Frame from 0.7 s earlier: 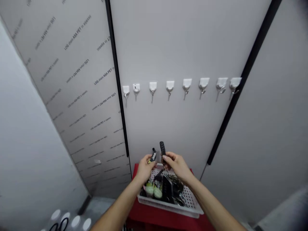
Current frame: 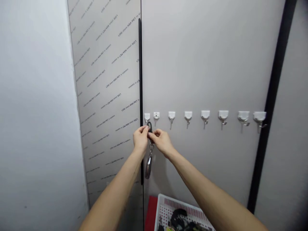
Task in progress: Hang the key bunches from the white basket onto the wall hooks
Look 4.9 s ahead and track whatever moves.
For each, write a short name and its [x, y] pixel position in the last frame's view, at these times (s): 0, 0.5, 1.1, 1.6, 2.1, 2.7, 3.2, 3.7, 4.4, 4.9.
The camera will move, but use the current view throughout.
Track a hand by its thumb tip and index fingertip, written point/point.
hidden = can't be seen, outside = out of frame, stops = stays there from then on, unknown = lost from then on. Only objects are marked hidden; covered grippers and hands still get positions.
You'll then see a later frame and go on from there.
key bunch with lanyard and green charms: hidden hidden outside outside outside [169, 173] [155, 155] stops
left hand: [148, 127]/[149, 127] [146, 126]/[146, 127] [179, 227]/[176, 218] unknown
right hand: [149, 133]/[151, 138] [146, 131]/[147, 136] outside outside [203, 209]/[193, 203] [167, 138]/[165, 139] [157, 122]/[155, 127] [170, 160]/[168, 159] outside [206, 229]/[202, 227]

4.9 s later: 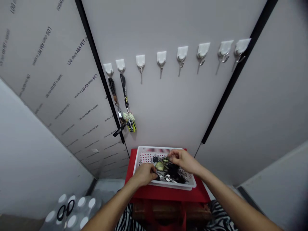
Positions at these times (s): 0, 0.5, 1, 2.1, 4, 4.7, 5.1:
small bunch of black-headed keys: hidden hidden [153, 169] [153, 127] [142, 87] stops
left hand: [156, 176]/[156, 175] [152, 171]/[154, 170] [151, 165]/[153, 163] [151, 117]/[152, 115] [172, 170]/[178, 161] [157, 169]/[163, 169] [167, 155]/[169, 152]
right hand: [171, 160]/[168, 159] [172, 167]/[168, 163] [170, 166]/[168, 164] [154, 120]/[154, 125] [181, 170]/[175, 167] [179, 155]/[179, 158] [175, 147]/[176, 152]

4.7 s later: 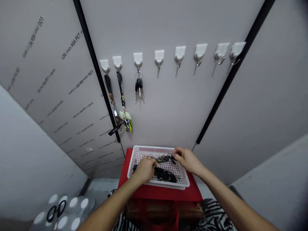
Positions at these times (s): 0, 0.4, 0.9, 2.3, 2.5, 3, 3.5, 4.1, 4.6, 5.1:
black-headed keys on large ring: [166, 158] [168, 154] [163, 109] [158, 84] stops
key bunch with olive-green charm: [150, 171] [150, 171] [150, 171] [150, 171] [150, 171] [151, 174] [160, 167] [183, 121] [175, 89] [173, 95]
left hand: [151, 169]/[157, 169] [162, 155]/[164, 152] [161, 113]/[161, 103] [152, 168]/[154, 168] [152, 161]/[154, 162] [147, 166]/[150, 163] [155, 160]/[157, 158] [177, 111]/[185, 104] [177, 76]/[183, 66] [161, 155]/[165, 148]
right hand: [174, 156]/[174, 159] [170, 147]/[171, 152] [167, 97]/[167, 103] [163, 171]/[160, 168] [166, 160]/[166, 164] [172, 157]/[171, 159] [161, 158]/[156, 158] [183, 104]/[185, 106] [181, 59]/[182, 64] [174, 156]/[171, 156]

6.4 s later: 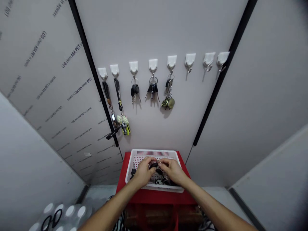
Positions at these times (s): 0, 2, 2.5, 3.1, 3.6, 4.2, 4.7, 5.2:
black oval-headed keys on ring: [155, 166] [186, 85] stops
black and silver keys on linked rings: hidden [166, 180] [169, 158] [198, 122] [205, 81] [202, 86] stops
key bunch with chunky black heads: hidden hidden hidden [177, 177] [177, 177] [177, 177] [171, 177] [168, 162]
left hand: [153, 170]/[157, 163] [174, 188]/[174, 184] unknown

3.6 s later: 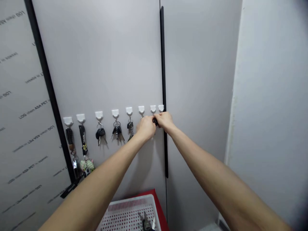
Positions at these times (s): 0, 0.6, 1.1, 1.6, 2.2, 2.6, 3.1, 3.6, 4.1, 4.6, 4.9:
key bunch with chunky black heads: [146, 223] [146, 223] outside [136, 209] [142, 188] [148, 174] [156, 132] [162, 120] [162, 122] stops
left hand: [153, 123]/[156, 120] [145, 175]/[150, 165] outside/[141, 230] [137, 212]/[141, 207] [136, 182]/[138, 179] [143, 160]/[143, 159] [147, 137]/[147, 137] [151, 124]/[155, 122] [122, 174]/[121, 177] [72, 131]/[77, 151] [73, 139]/[78, 160]
right hand: [155, 115]/[155, 120] [158, 151]/[156, 146] [147, 230]/[143, 230] [140, 209]/[142, 214] [143, 189]/[146, 192] [146, 171]/[143, 170] [161, 134]/[162, 133] [162, 116]/[162, 115] [140, 172]/[145, 180] [92, 129]/[94, 149] [89, 137]/[91, 155]

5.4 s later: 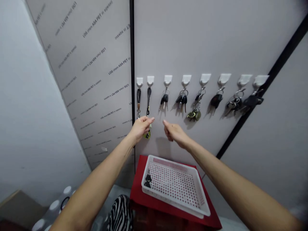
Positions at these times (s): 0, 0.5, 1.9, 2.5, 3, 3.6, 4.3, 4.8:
key bunch with lanyard and green charms: [148, 130] [148, 130] hidden hidden [168, 180] stops
small bunch of black-headed keys: [165, 100] [165, 100] [156, 86] [172, 179] [181, 179] stops
black-headed keys on large ring: [181, 101] [181, 101] [181, 101] hidden hidden [185, 77] [184, 142] [172, 180]
key bunch with olive-green charm: [195, 112] [195, 112] [195, 112] [195, 112] [197, 104] [199, 94] [209, 97] [188, 164]
left hand: [155, 118]/[149, 122] [163, 95]/[153, 77] unknown
right hand: [163, 120]/[169, 132] [174, 96]/[190, 72] [163, 91]/[162, 93] [190, 176]/[188, 176] unknown

